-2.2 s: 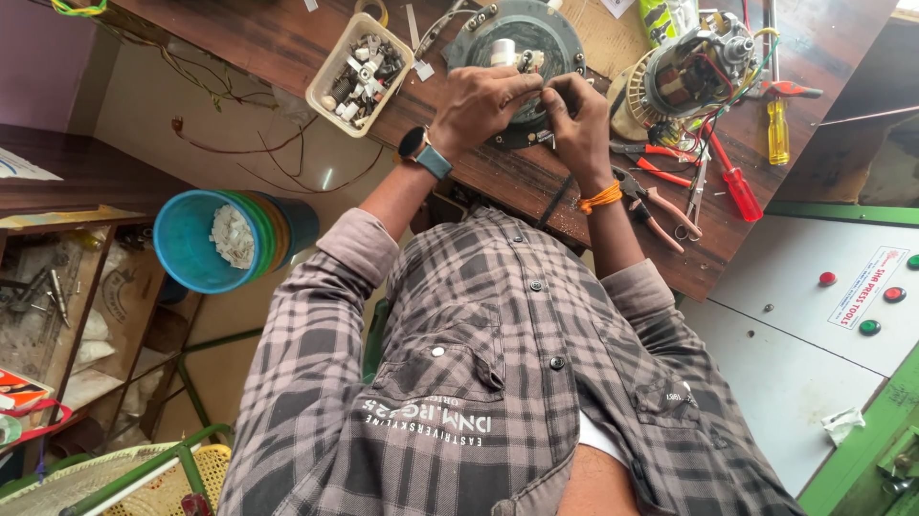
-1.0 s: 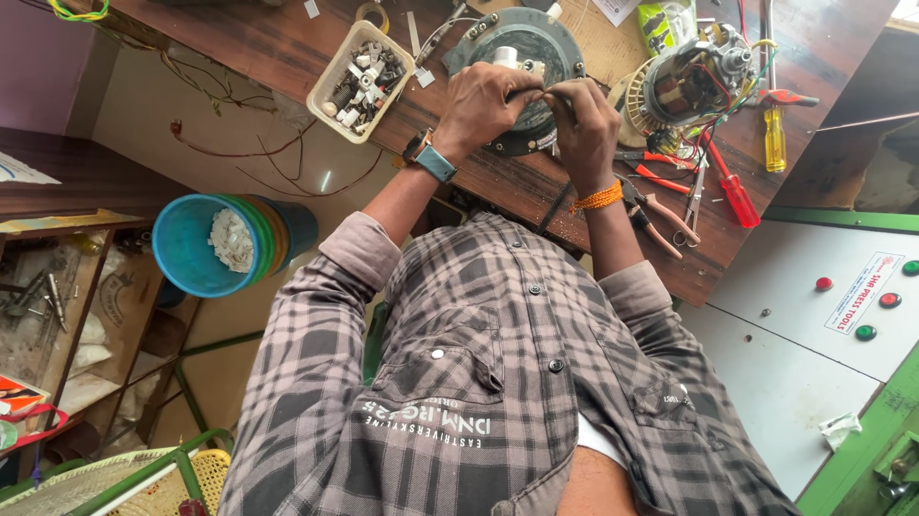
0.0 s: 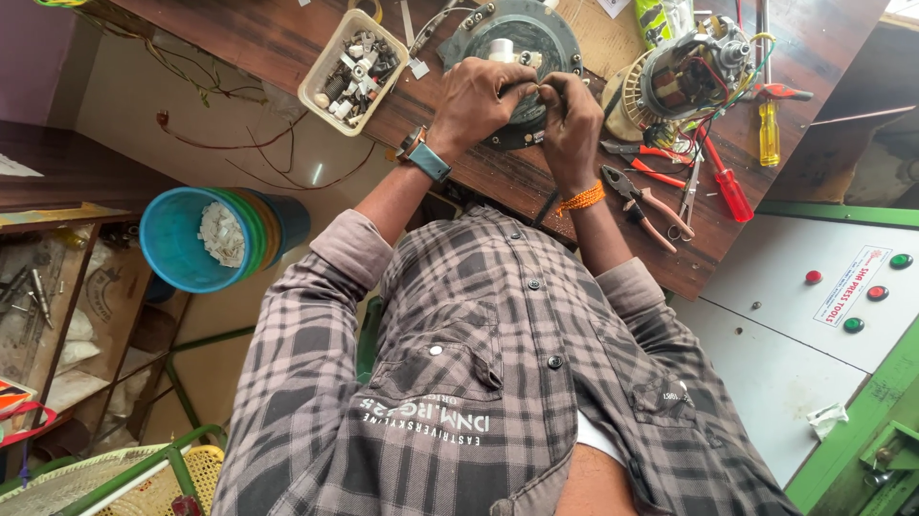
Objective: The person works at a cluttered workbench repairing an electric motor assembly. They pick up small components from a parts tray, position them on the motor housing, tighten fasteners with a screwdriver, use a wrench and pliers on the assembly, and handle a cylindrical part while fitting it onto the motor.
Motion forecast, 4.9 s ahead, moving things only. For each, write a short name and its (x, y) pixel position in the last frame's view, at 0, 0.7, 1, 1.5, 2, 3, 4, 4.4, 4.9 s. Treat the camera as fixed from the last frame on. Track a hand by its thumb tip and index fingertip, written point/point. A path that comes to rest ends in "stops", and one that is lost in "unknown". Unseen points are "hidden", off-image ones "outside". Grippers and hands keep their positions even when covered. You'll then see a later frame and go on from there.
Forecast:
round dark grey motor housing with white fitting and yellow wires: (514, 70) (514, 70) (514, 70) (514, 70) (514, 70) (514, 70) (517, 83) (505, 75) (494, 72)
left hand: (532, 88)/(534, 78) (532, 85)/(532, 77) (536, 87)/(540, 76) (534, 87)/(535, 77) (534, 86)/(534, 78) (531, 89)/(533, 76) (537, 59)/(522, 33) (517, 99)/(509, 50) (487, 72)/(502, 52)
right hand: (553, 82)/(555, 80) (538, 91)/(544, 80) (565, 75)/(550, 88) (544, 90)/(556, 80) (542, 90)/(551, 79) (540, 92)/(545, 85) (595, 93)/(583, 90) (570, 119)/(565, 109) (528, 112)/(520, 99)

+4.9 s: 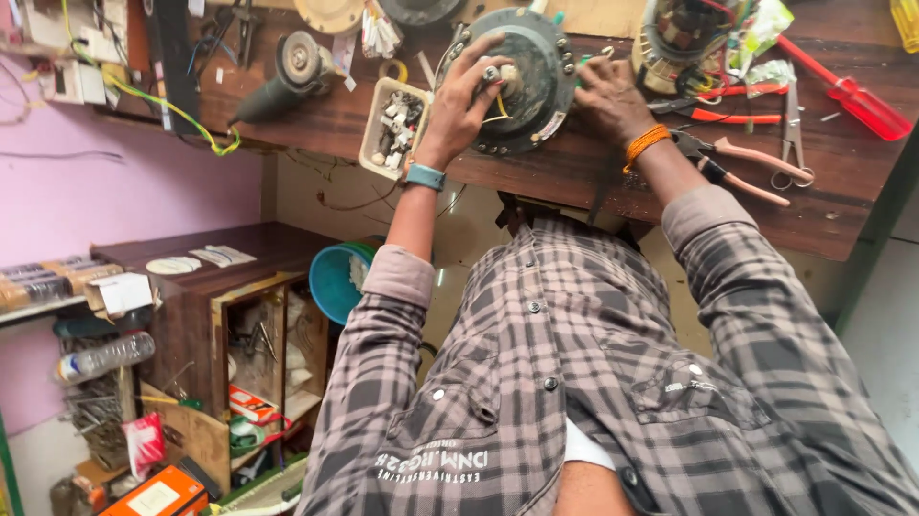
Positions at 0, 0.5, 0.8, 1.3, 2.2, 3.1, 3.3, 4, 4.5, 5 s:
round dark grey motor housing with white fitting and yellow wires: (510, 80) (501, 83) (498, 88) (480, 90) (480, 100) (485, 101) (484, 102) (479, 102) stops
green-handled screwdriver: (584, 63) (589, 75) (586, 120) (551, 108) (518, 114) (517, 100) (523, 106) (523, 105) (510, 108) (516, 103)
left hand: (499, 84)/(507, 61) (490, 91)/(500, 73) (493, 91)/(501, 74) (465, 99)/(482, 82) (466, 102)/(473, 83) (474, 106)/(482, 85) (475, 106)/(481, 88) (470, 107)/(478, 90) stops
right hand: (567, 100)/(554, 91) (572, 106)/(575, 81) (578, 121)/(584, 104) (553, 117)/(551, 103) (516, 118)/(520, 107) (515, 108)/(534, 99) (511, 112)/(535, 92) (514, 94)/(540, 98) (504, 112)/(532, 110) (507, 111)/(534, 97)

